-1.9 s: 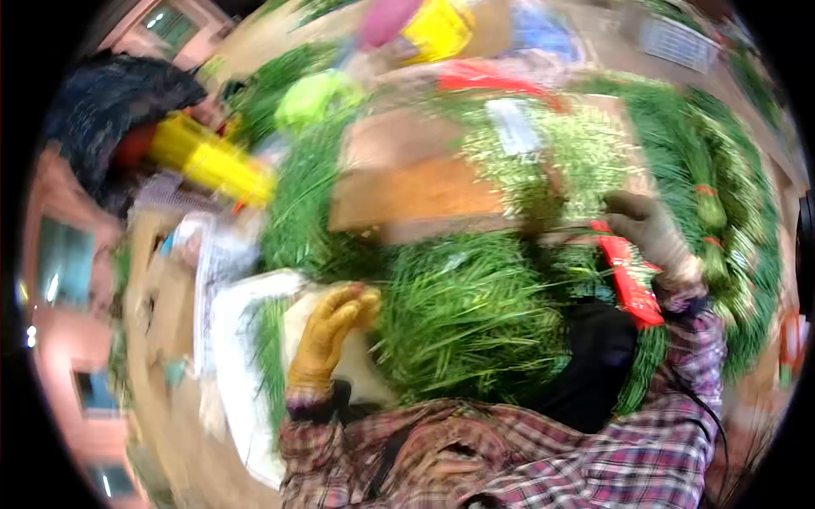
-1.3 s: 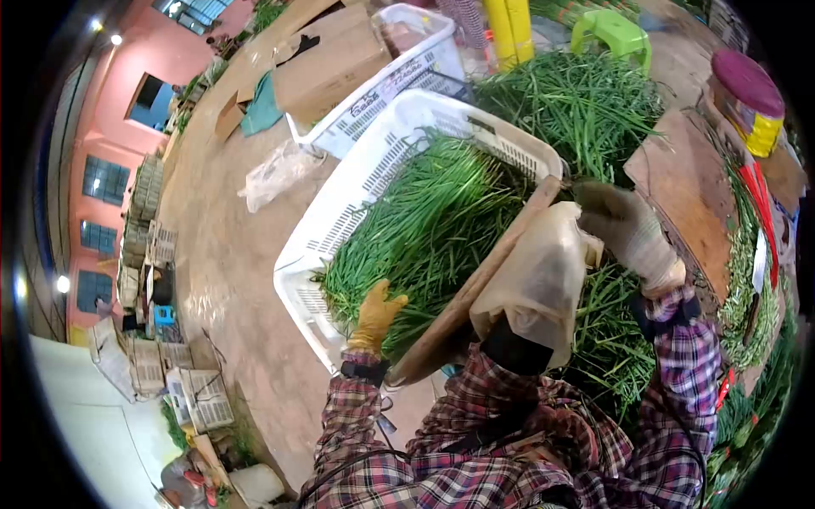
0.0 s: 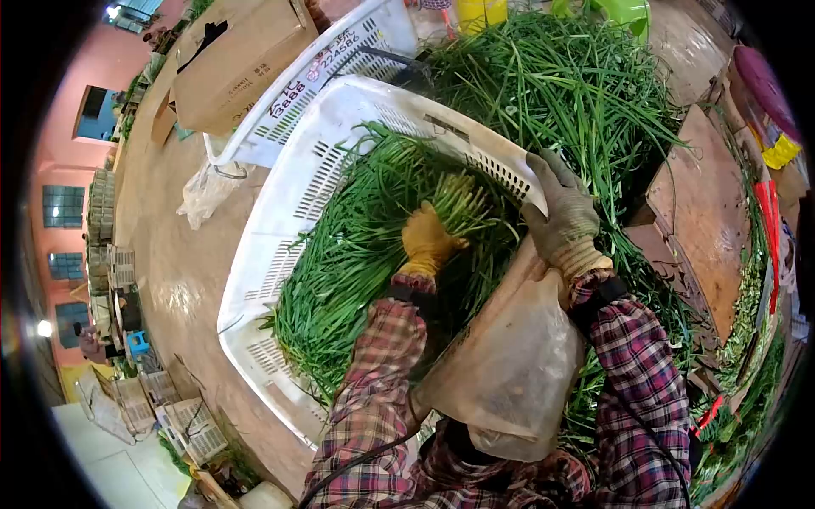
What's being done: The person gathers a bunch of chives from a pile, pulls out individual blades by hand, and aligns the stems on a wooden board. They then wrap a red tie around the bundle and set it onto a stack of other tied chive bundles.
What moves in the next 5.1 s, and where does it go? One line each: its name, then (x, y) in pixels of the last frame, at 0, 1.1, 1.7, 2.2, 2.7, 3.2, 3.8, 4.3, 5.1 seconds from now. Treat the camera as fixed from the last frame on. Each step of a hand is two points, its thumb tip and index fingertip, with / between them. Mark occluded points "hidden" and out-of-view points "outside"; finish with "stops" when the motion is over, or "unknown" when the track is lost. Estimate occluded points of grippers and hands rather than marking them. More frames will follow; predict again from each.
bunch of green chives: (376, 235) (355, 203) (328, 237) (331, 238) (329, 218) (318, 251) (329, 248) (326, 243) (338, 242)
left hand: (465, 239)/(425, 202) (403, 200)/(378, 177) (420, 196)/(373, 161) (400, 191)/(375, 158) (384, 190)/(348, 163) (381, 208)/(328, 187) (403, 225)/(353, 193) (359, 163)/(339, 150) (365, 162)/(378, 147)
right hand: (536, 203)/(535, 157) (543, 203)/(536, 159) (537, 198)/(530, 150) (531, 195)/(527, 152) (497, 211)/(493, 152) (349, 161)/(368, 156) (377, 172)/(393, 158) (405, 163)/(403, 159) (388, 166)/(386, 161)

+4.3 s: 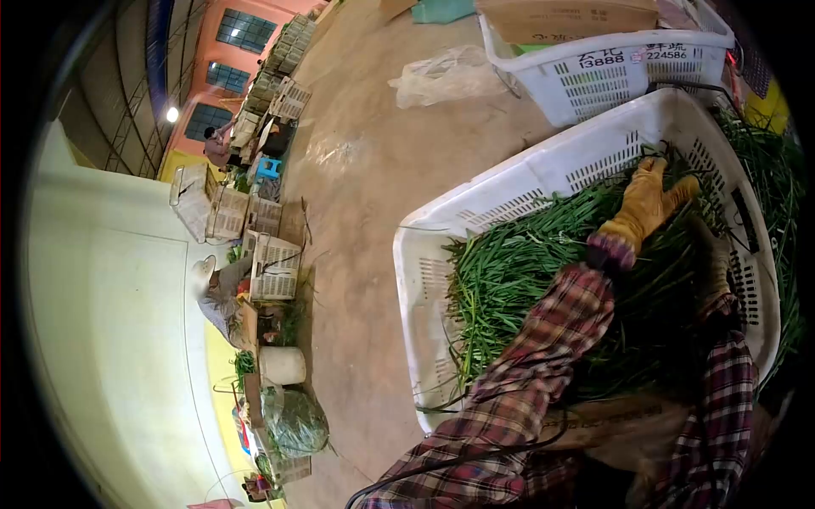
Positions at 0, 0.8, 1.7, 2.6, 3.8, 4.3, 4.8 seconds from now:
bunch of green chives: (592, 229) (603, 237) (652, 271) (760, 295) hidden hidden hidden
left hand: (691, 199)/(666, 162) (672, 189)/(685, 184) (695, 174)/(697, 174) (646, 281)/(656, 270) unknown

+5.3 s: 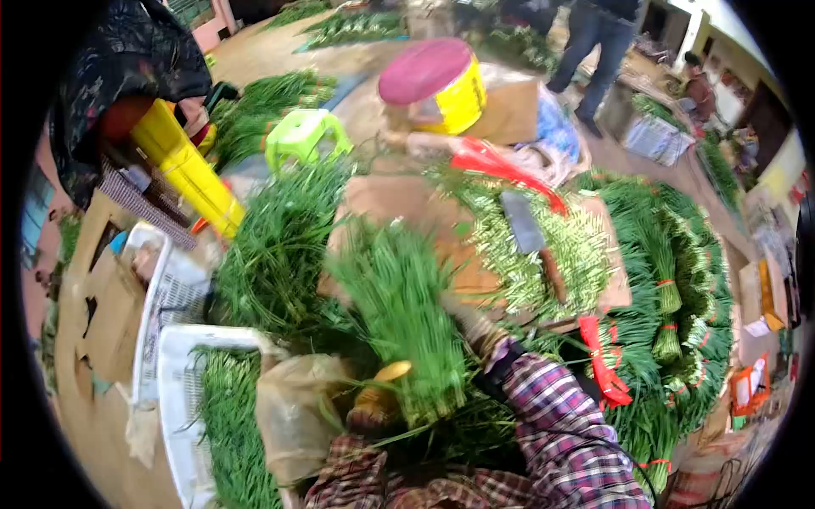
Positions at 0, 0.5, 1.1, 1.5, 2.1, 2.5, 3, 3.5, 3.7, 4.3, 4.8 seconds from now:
bunch of green chives: (405, 318) (424, 286) (422, 273) (431, 202) (435, 188) (422, 153) (455, 191) (423, 293) (421, 307) (417, 327) (389, 345)
long single chive blade: hidden hidden hidden hidden hidden hidden hidden (498, 221) (488, 240) (439, 247) (443, 321)
chive stalk with white flower: hidden hidden hidden hidden (465, 134) hidden hidden hidden hidden (459, 260) (416, 282)
left hand: (421, 367)/(434, 352) (418, 341)/(427, 329) (430, 325)/(424, 285) (435, 240)/(436, 203) (414, 228)/(411, 204) (420, 239)/(424, 215) (443, 269)/(459, 243) (427, 359)/(432, 321) (434, 377)/(439, 336) (413, 381)/(428, 324) (393, 395)/(405, 348)
right hand: (441, 293)/(430, 296) (455, 287)/(444, 282) (425, 291)/(432, 268) (441, 214)/(447, 179) (428, 234)/(452, 193) (415, 206)/(432, 157) (429, 231)/(431, 188) (395, 340)/(433, 222) (382, 362)/(420, 230) (447, 169)/(423, 175) (422, 158)/(402, 176)

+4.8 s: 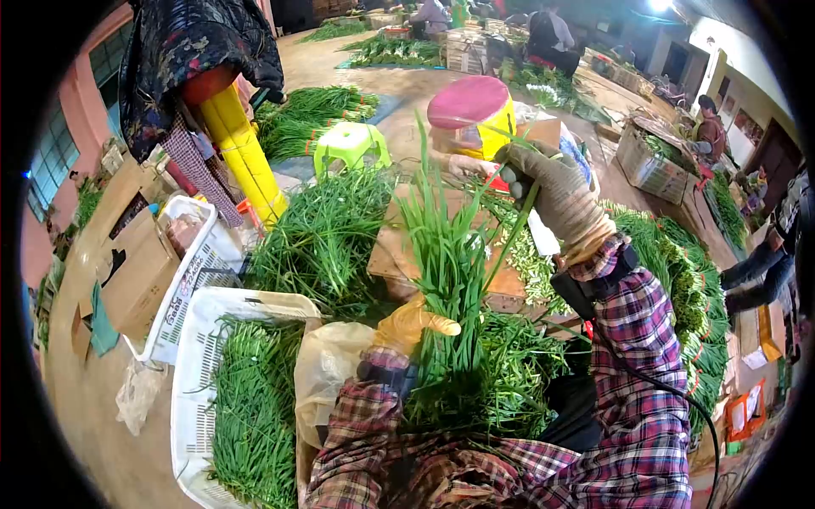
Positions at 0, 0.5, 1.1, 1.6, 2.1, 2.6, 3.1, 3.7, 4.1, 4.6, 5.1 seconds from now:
bunch of green chives: (452, 286) (451, 297) (465, 290) (453, 291) (448, 294) (444, 289) (436, 295) (435, 296) (433, 293) (438, 299) (440, 293)
long single chive blade: (513, 233) (626, 187) (649, 198) (599, 220) hidden hidden hidden hidden hidden hidden hidden
chive stalk with white flower: (478, 239) (491, 274) hidden hidden hidden (471, 240) (501, 228) (450, 262) (463, 250) (504, 233) (469, 264)
left hand: (454, 322)/(460, 296) (440, 329)/(443, 314) (465, 314)/(467, 291) (462, 303)/(459, 277) (446, 305)/(448, 281) (441, 309)/(451, 293) (436, 312)/(448, 288) (436, 308)/(446, 287) (403, 290)/(431, 296) (429, 305)/(437, 290) (435, 300)/(439, 287)
right hand: (514, 145)/(499, 155) (638, 16)/(627, 13) (604, 10)/(589, 13) (539, 150)/(541, 151) (502, 293)/(501, 280) (490, 237)/(483, 232) (507, 220)/(501, 221) (502, 247)/(492, 241) (464, 287)/(469, 283) (498, 258)/(488, 252) (576, 165)/(560, 150)

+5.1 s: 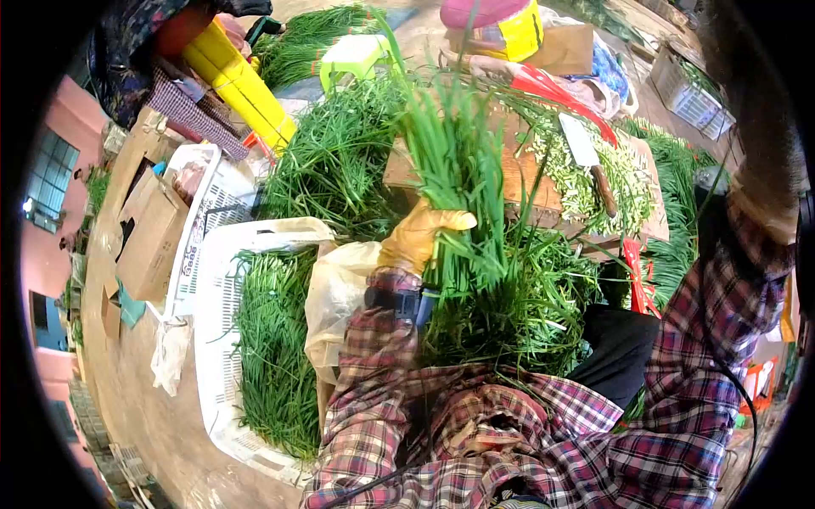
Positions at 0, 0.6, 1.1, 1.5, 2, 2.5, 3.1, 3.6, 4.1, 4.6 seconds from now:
bunch of green chives: (465, 204) (469, 178) (467, 177) (466, 205) (464, 206) (446, 191) (454, 195) (480, 223) (470, 240) (485, 228)
chive stalk with white flower: (500, 166) (455, 207) (442, 227) (450, 190) (525, 6) (281, 45) hidden hidden hidden hidden
left hand: (460, 211)/(464, 196) (456, 215)/(467, 192) (457, 197)/(472, 192) (436, 198)/(458, 186) (453, 213)/(463, 205) (448, 203)/(455, 187) (445, 202)/(452, 182) (485, 241)/(491, 232) (468, 250)/(468, 210) (392, 112)/(414, 143)
right hand: (652, 31)/(626, 10) (459, 237)/(476, 211) (465, 235)/(479, 221) (475, 196)/(490, 192) outside outside (574, 210)/(571, 191) (461, 200)/(467, 152) (488, 219)/(484, 186) (501, 306)/(487, 284)

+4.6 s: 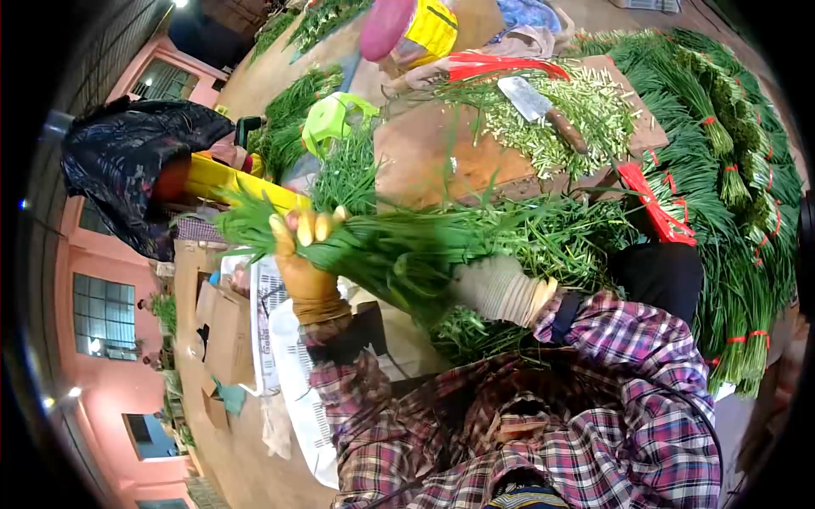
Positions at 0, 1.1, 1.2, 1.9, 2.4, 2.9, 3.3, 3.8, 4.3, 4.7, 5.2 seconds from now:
bunch of green chives: (382, 248) (400, 227) (388, 228) (355, 235) (383, 262) (383, 256) (370, 265) (364, 286) (374, 294) (398, 300) (390, 345)
left hand: (273, 216)/(295, 225) (281, 196)/(306, 201) (255, 208)/(277, 215) (233, 236)/(253, 236) (262, 250)/(280, 240) (267, 256)/(278, 242) (249, 265)/(259, 273) (215, 279)/(233, 293) (217, 279)/(240, 285) (233, 302)/(266, 308) (230, 389)/(258, 384)
right hand: (470, 296)/(452, 281) (467, 239)/(476, 233) (495, 241)/(500, 239) (549, 225)/(566, 209) (490, 200)/(495, 197) (467, 239)/(479, 219) (541, 215)/(541, 202) (531, 220)/(531, 215) (477, 249)/(472, 242) (466, 240)/(467, 192) (544, 214)/(548, 202)

